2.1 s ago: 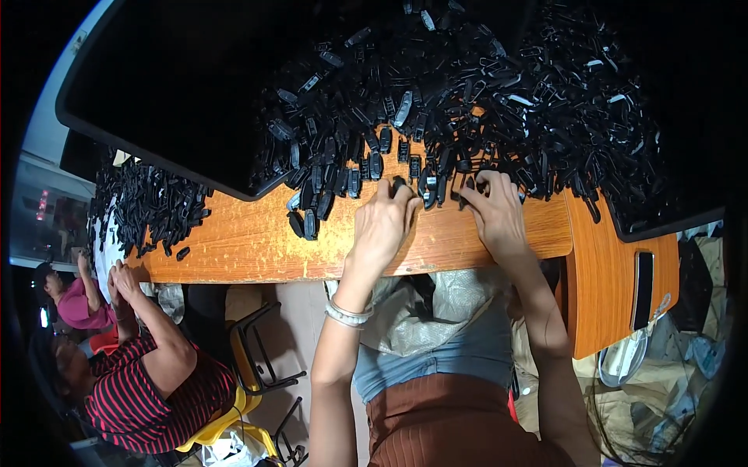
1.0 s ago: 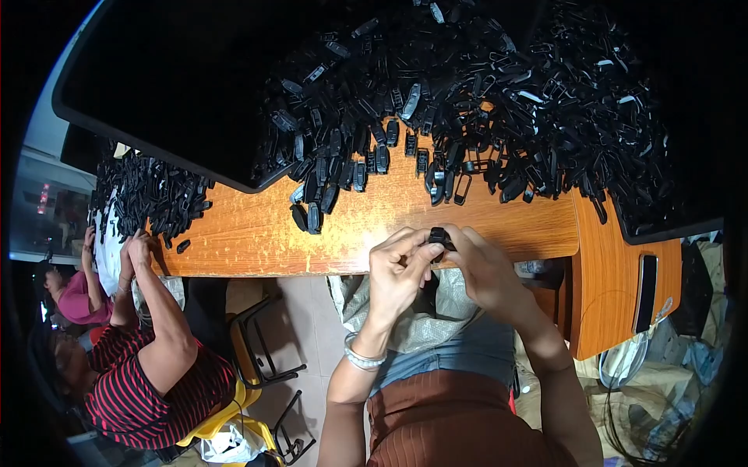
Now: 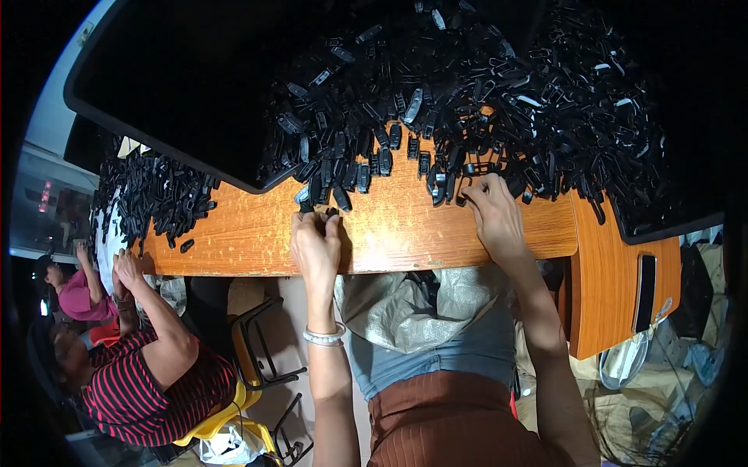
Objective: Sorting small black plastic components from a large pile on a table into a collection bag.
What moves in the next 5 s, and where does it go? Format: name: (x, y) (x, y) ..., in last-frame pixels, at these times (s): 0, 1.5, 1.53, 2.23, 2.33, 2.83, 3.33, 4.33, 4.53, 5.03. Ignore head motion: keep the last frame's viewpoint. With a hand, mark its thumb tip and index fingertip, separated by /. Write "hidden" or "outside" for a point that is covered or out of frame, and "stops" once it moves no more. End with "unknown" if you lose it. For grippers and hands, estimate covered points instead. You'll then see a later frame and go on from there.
black plastic clip body: (321, 221) (430, 259) (430, 258) hidden hidden hidden hidden hidden hidden hidden
black plastic clip lever: (464, 191) (448, 259) (448, 258) hidden hidden hidden hidden hidden hidden hidden
black plastic clip body: hidden hidden hidden hidden hidden hidden (325, 185) (424, 272) (426, 272) (434, 278)
black plastic clip lever: hidden hidden hidden hidden hidden hidden (466, 209) (445, 269) (447, 269) (449, 280)
left hand: (331, 218)/(320, 221) (432, 267)/(432, 249) (434, 267)/(433, 247) (347, 230)/(319, 199) (325, 188)/(291, 162) (395, 206)/(378, 178) (325, 192)/(318, 177) (423, 284)/(422, 264) (423, 282)/(421, 265) (431, 281)/(430, 265)
right hand: (471, 203)/(470, 196) (455, 276)/(444, 243) (455, 276)/(444, 243) (475, 236)/(463, 231) (483, 181)/(475, 173) (454, 166)/(459, 159) (459, 220)/(462, 204) (449, 278)/(437, 259) (452, 278)/(442, 256) (459, 287)/(452, 260)

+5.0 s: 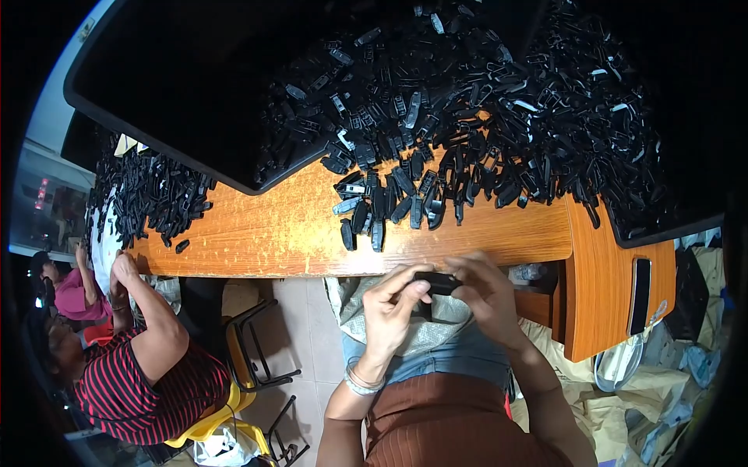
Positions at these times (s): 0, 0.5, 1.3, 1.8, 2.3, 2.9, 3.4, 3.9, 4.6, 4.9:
black plastic clip body: (378, 235) (379, 234) (420, 272) (420, 277) (431, 289) hidden hidden hidden hidden hidden
black plastic clip lever: hidden hidden (438, 263) (438, 271) (447, 289) hidden hidden hidden hidden hidden
black plastic clip body: (416, 212) (416, 212) (416, 212) (416, 212) (416, 212) (410, 223) (426, 268) (426, 271) hidden hidden
black plastic clip lever: (458, 209) (458, 209) (458, 209) (458, 209) (458, 209) (462, 208) (451, 265) (444, 271) hidden hidden
left hand: (428, 284)/(427, 268) (383, 248)/(369, 244) (420, 288)/(420, 262) (421, 286)/(420, 266) (427, 290)/(434, 275) (415, 224)/(404, 223) (427, 282)/(423, 262) (429, 284)/(430, 265) (423, 267)/(423, 253) (396, 212)/(394, 201)
right hand: (456, 290)/(448, 263) (480, 203)/(474, 193) (447, 274)/(433, 251) (452, 284)/(437, 260) (457, 292)/(449, 282) (465, 216)/(471, 216) (463, 272)/(444, 242) (454, 281)/(441, 258) (451, 270)/(447, 261) (434, 203)/(448, 193)

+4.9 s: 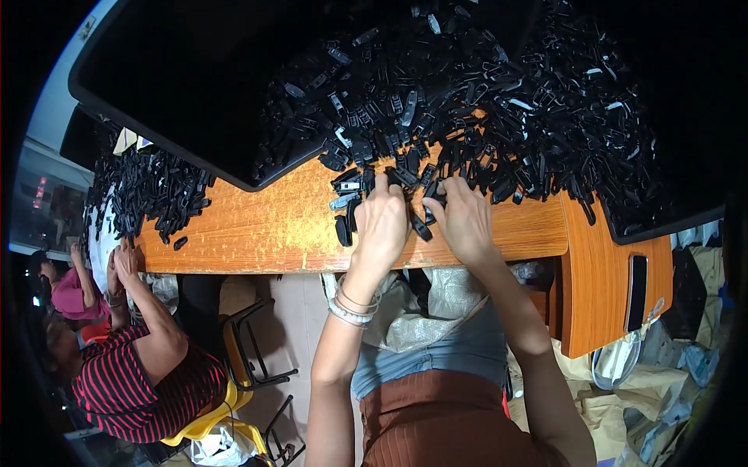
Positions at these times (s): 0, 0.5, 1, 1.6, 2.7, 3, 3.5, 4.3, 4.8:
black plastic clip body: (342, 230) (342, 230) (342, 230) (342, 230) (405, 265) (402, 269) (415, 265) hidden hidden
black plastic clip lever: (421, 228) (421, 228) (421, 228) (423, 231) (430, 260) (422, 268) (434, 268) hidden hidden
black plastic clip body: hidden hidden hidden (354, 214) (354, 214) (354, 214) (354, 214) (344, 217) (406, 262)
black plastic clip lever: hidden hidden hidden hidden (432, 215) (432, 215) (432, 215) (439, 216) (427, 259)
left hand: (394, 208)/(391, 197) (421, 271)/(417, 245) (430, 267)/(432, 247) (381, 261)/(370, 243) (407, 279)/(399, 251) (405, 279)/(401, 257) (411, 273)/(411, 253) (361, 223)/(350, 224) (407, 272)/(403, 254)
right hand: (431, 199)/(444, 190) (447, 257)/(438, 232) (446, 269)/(434, 245) (429, 259)/(427, 241) (433, 274)/(421, 245) (428, 281)/(418, 255) (429, 283)/(428, 252) (443, 229)/(450, 220) (437, 272)/(424, 248)

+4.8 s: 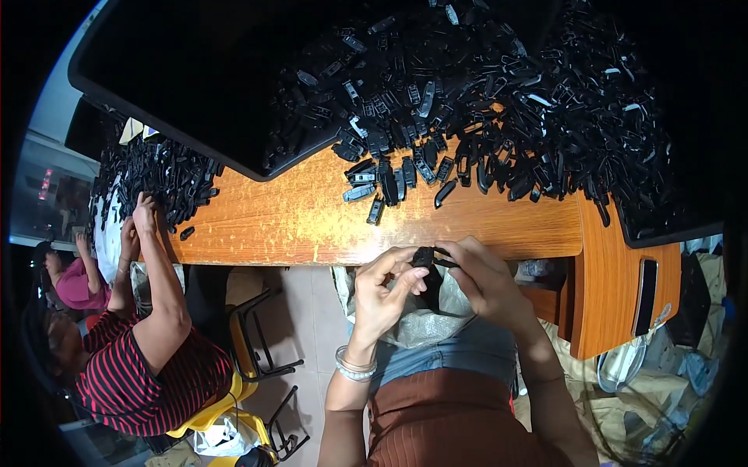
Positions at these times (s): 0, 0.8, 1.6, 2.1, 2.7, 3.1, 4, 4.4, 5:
black plastic clip body: (375, 211) (375, 211) (390, 242) (420, 264) (421, 263) hidden hidden hidden hidden
black plastic clip lever: (444, 193) (444, 193) (449, 229) (445, 257) (443, 259) hidden hidden hidden hidden
black plastic clip body: hidden hidden hidden (391, 191) (391, 191) (391, 191) (427, 241) (443, 244) hidden
left hand: (422, 269)/(419, 250) (428, 275)/(432, 254) (400, 248)/(392, 231) (425, 277)/(418, 256) (429, 270)/(423, 247) (417, 279)/(422, 266) (429, 256)/(422, 235) (446, 258)/(443, 240) (425, 270)/(435, 252)
right hand: (454, 270)/(442, 245) (449, 282)/(442, 257) (446, 238)/(447, 218) (447, 268)/(438, 243) (448, 273)/(436, 249) (455, 264)/(446, 260) (454, 250)/(441, 219) (456, 266)/(451, 234) (455, 278)/(451, 269)

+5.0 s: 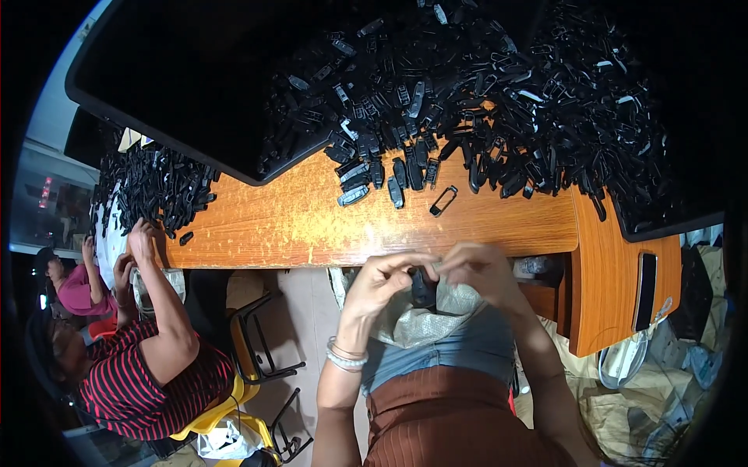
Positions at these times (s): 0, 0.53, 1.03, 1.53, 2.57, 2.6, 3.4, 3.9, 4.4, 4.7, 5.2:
black plastic clip body: (395, 194) (411, 200) (425, 222) (430, 241) hidden hidden hidden hidden hidden hidden hidden
black plastic clip lever: (443, 201) (451, 210) (462, 224) (448, 239) hidden hidden hidden hidden hidden hidden hidden
black plastic clip body: hidden hidden hidden hidden hidden hidden (412, 241) (417, 254) (434, 277) (434, 278) (426, 274)
black plastic clip lever: hidden hidden hidden hidden hidden hidden hidden (494, 208) (467, 261) (454, 280) (440, 279)
left hand: (417, 269)/(428, 251) (401, 211)/(401, 200) (424, 238)/(419, 223) (430, 250)/(429, 238) (367, 157)/(347, 127) (360, 144)/(339, 114) (409, 173)/(393, 138) (413, 266)/(411, 245) (441, 292)/(442, 265) (436, 292)/(437, 270) (433, 283)/(433, 263)
right hand: (448, 276)/(443, 267) (447, 219)/(447, 198) (473, 229)/(462, 210) (458, 251)/(446, 230) (498, 99)/(496, 83) (494, 90)/(492, 73) (423, 144)/(418, 132) (485, 211)/(494, 201) (470, 271)/(462, 237) (459, 292)/(444, 266) (453, 287)/(440, 267)

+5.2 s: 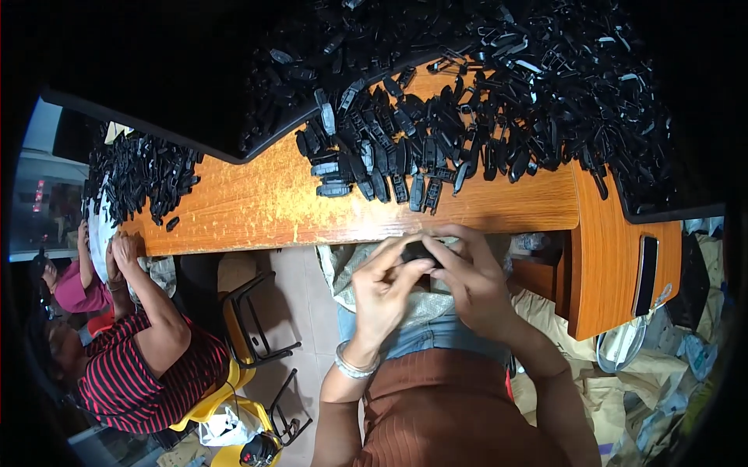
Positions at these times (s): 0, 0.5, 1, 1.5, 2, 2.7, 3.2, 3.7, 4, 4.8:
black plastic clip body: (432, 195) (433, 195) (442, 225) (435, 239) (443, 241) hidden hidden hidden hidden hidden
black plastic clip lever: (460, 177) (460, 178) (484, 209) (463, 234) (459, 242) hidden hidden hidden hidden hidden
black plastic clip body: hidden hidden hidden hidden hidden (431, 163) (443, 217) (446, 227) (436, 250) hidden
black plastic clip lever: hidden hidden hidden hidden hidden hidden (475, 214) (462, 232) (454, 255) hidden
black plastic clip body: hidden hidden (413, 194) (413, 194) (413, 194) (413, 194) (413, 194) (413, 194) (413, 194) (417, 212)
black plastic clip lever: hidden hidden hidden hidden hidden hidden (487, 169) (487, 169) (487, 169) (495, 190)
left hand: (422, 262)/(422, 240) (437, 225)/(427, 205) (437, 239)/(432, 216) (432, 256)/(429, 230) (447, 253)/(446, 228) (433, 189)/(432, 183) (439, 230)/(437, 204) (448, 241)/(445, 227) (430, 256)/(438, 242) (422, 226)/(411, 215)
right hand: (445, 266)/(430, 244) (460, 200)/(465, 200) (477, 217)/(474, 183) (470, 247)/(457, 223) (465, 251)/(455, 225) (483, 171)/(491, 170) (481, 225)/(475, 194) (464, 249)/(458, 223) (459, 265)/(451, 242) (492, 201)/(502, 194)

